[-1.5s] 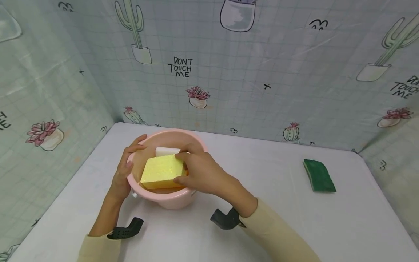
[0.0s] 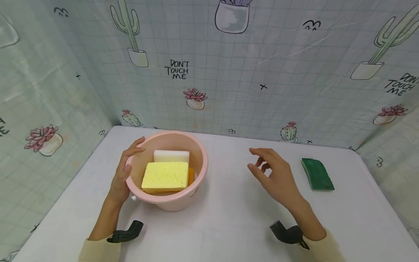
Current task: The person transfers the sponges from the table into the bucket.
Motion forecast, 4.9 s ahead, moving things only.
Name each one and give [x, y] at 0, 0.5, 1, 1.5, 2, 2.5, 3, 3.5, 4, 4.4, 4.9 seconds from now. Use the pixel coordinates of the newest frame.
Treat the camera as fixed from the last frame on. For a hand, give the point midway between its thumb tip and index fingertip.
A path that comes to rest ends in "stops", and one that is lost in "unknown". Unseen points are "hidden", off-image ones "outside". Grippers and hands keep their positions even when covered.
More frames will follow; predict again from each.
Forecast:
green scouring sponge: [318, 174] [318, 174] [316, 173] [317, 174] [318, 174] [318, 174] [316, 175] [313, 173] [310, 170] [302, 165] [285, 159]
right hand: [249, 160] [306, 164] [320, 176] [322, 181] [323, 184] [324, 185] [323, 185] [321, 183] [319, 179] [313, 175] [296, 168]

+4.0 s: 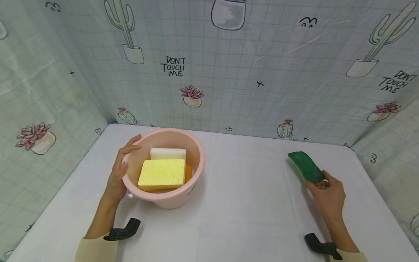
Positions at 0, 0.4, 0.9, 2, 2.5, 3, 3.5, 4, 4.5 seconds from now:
green scouring sponge: [306, 167] [298, 162] [281, 156] [246, 150] [228, 149] [209, 150] [187, 153] [167, 161] [160, 167]
right hand: [315, 176] [309, 172] [292, 165] [259, 157] [242, 157] [224, 157] [203, 159] [184, 163] [175, 166]

